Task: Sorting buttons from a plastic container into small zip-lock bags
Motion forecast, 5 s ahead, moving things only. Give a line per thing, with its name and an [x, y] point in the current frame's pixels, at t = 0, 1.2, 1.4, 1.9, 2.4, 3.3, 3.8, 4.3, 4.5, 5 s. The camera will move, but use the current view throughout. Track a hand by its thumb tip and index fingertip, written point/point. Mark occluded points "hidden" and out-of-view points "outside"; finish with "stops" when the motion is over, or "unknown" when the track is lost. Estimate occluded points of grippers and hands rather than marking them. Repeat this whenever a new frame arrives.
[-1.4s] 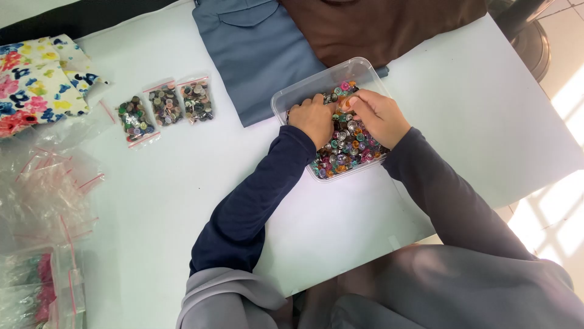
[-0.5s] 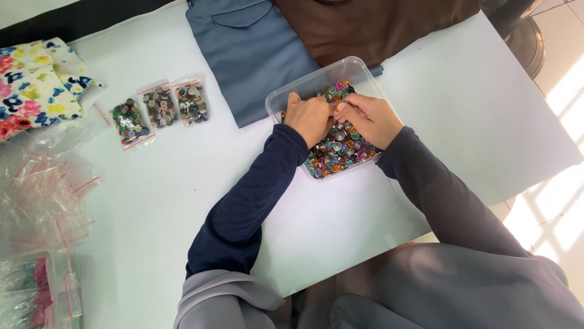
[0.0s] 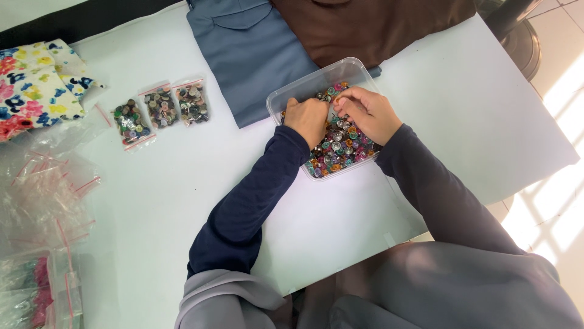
orange translucent button: [336, 102] [305, 105] [288, 122] [253, 156] stops
left hand: [321, 122]/[322, 117] [243, 162]/[233, 155] [240, 168]/[231, 162] [236, 170]/[232, 163] [234, 173]/[232, 166] [289, 156]/[285, 143] [322, 161]/[311, 125] [320, 138]/[314, 120] [321, 127]/[325, 115] [320, 120]/[325, 100]
right hand: [342, 101]/[335, 104] [304, 113]/[293, 102] [229, 184]/[214, 176] [249, 159]/[244, 154] [252, 159]/[245, 154] [286, 186]/[276, 191] [322, 169]/[323, 136] [322, 140]/[318, 122] [332, 122]/[325, 112] [340, 111]/[329, 104]

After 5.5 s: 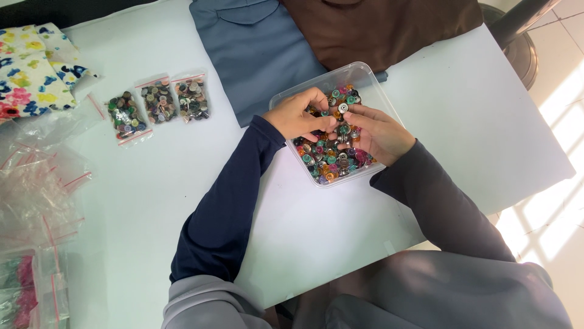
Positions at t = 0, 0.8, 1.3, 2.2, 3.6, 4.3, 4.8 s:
orange translucent button: hidden hidden hidden [274, 139] hidden [222, 170] [233, 164]
left hand: [332, 122]/[329, 108] [322, 123]/[327, 121] [326, 104]/[326, 107] [187, 174]/[183, 170] [186, 191]/[187, 182] [190, 189]/[188, 179] [191, 189]/[188, 178]
right hand: [344, 115]/[333, 113] [344, 129]/[331, 105] [333, 120]/[330, 111] [264, 147]/[265, 138] [202, 182]/[201, 169] [221, 174]/[219, 168] [232, 172]/[234, 164]

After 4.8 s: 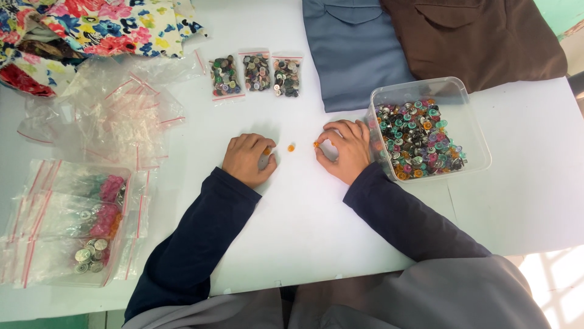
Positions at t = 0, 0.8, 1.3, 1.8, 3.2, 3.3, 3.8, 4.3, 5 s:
orange translucent button: [316, 144] [313, 146] hidden hidden [333, 144] stops
left hand: [272, 156]/[272, 146] [272, 157]/[272, 146] [352, 170]/[353, 154] [421, 184]/[404, 146] [396, 156]/[406, 134] [396, 153]/[403, 136] [416, 144]/[418, 137] [424, 133]/[423, 130] [411, 141]/[409, 135]
right hand: [317, 150]/[322, 143] [315, 151]/[320, 143] [370, 177]/[363, 170] [412, 179]/[411, 146] [418, 160]/[411, 139] [417, 156]/[410, 142] [440, 136]/[433, 122] [436, 138]/[432, 124] [423, 141]/[421, 137]

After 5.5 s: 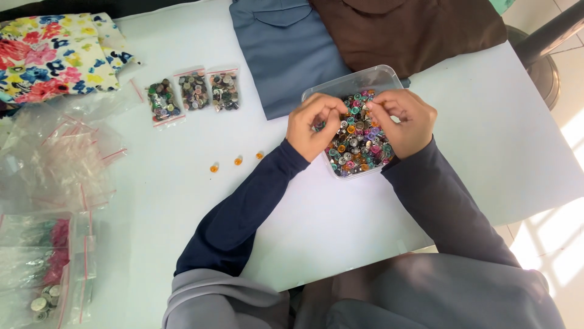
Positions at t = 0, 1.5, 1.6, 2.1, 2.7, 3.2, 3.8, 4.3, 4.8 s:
orange translucent button: [368, 106] [283, 153] stops
left hand: [336, 108]/[345, 106] [260, 169]/[254, 166] [260, 169]/[254, 166] [276, 179]/[271, 172] [339, 155]/[341, 123] [341, 135]/[344, 123] [350, 137]/[348, 105] [350, 153]/[344, 149] [348, 126]/[338, 134]
right hand: [372, 102]/[374, 100] [278, 159]/[277, 151] [278, 159]/[277, 149] [278, 189]/[273, 179] [351, 143]/[346, 107] [353, 130]/[349, 121] [368, 115]/[358, 110] [357, 124]/[361, 116] [361, 113]/[361, 98]

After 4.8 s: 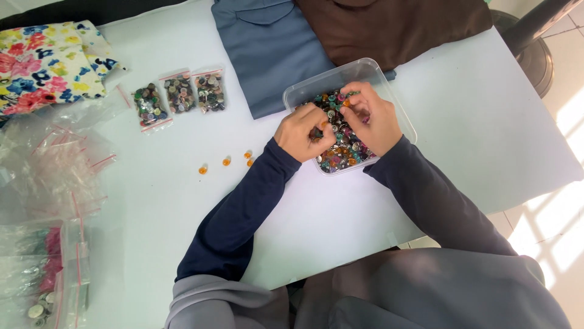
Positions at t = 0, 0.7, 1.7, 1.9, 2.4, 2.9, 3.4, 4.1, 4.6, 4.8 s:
orange translucent button: [324, 124] [192, 170] [207, 180] stops
orange translucent button: [347, 103] [238, 177] [229, 168] stops
orange translucent button: hidden hidden hidden hidden hidden hidden [346, 128] [346, 121] [347, 115] [346, 114]
left hand: [331, 122]/[322, 130] [182, 174]/[176, 170] [202, 188]/[198, 177] [218, 189]/[221, 181] [326, 155]/[323, 149] [322, 144]/[317, 141] [335, 134]/[330, 128] [333, 121]/[338, 111] [344, 121]/[343, 105] [345, 120]/[342, 104]
right hand: [345, 108]/[344, 94] [230, 180]/[226, 175] [222, 184]/[221, 172] [262, 170]/[257, 163] [330, 171]/[331, 148] [338, 161]/[335, 149] [340, 139]/[334, 132] [352, 122]/[339, 116] [350, 115]/[342, 109] [350, 115]/[343, 108]

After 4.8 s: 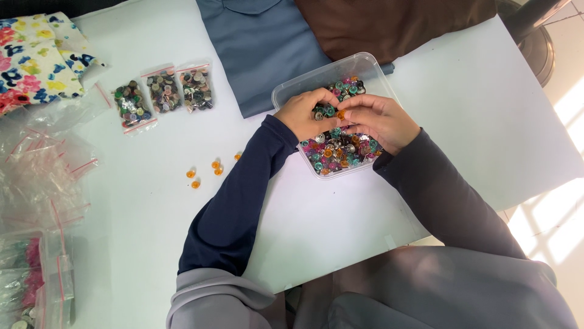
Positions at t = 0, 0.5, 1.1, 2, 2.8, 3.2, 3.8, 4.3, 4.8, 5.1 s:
orange translucent button: hidden hidden hidden [322, 115] [150, 195] [163, 194] [156, 201] [148, 202] [140, 203] [140, 203]
orange translucent button: [341, 114] [340, 115] [341, 114] [337, 96] hidden hidden [179, 185] [149, 199] stops
left hand: [340, 120]/[337, 102] [338, 120]/[336, 104] [344, 123]/[335, 110] [325, 120]/[322, 112] [151, 203]/[145, 197] [165, 199]/[159, 192] [159, 206]/[144, 194] [96, 243]/[72, 230] [103, 240]/[73, 221] [116, 236]/[98, 222]
right hand: [346, 115]/[338, 108] [345, 116]/[336, 110] [344, 114]/[340, 110] [336, 105]/[335, 97] [180, 208]/[172, 189] [169, 210]/[155, 201] [149, 217]/[136, 207] [76, 231]/[44, 221] [91, 224]/[79, 213] [113, 222]/[103, 217]

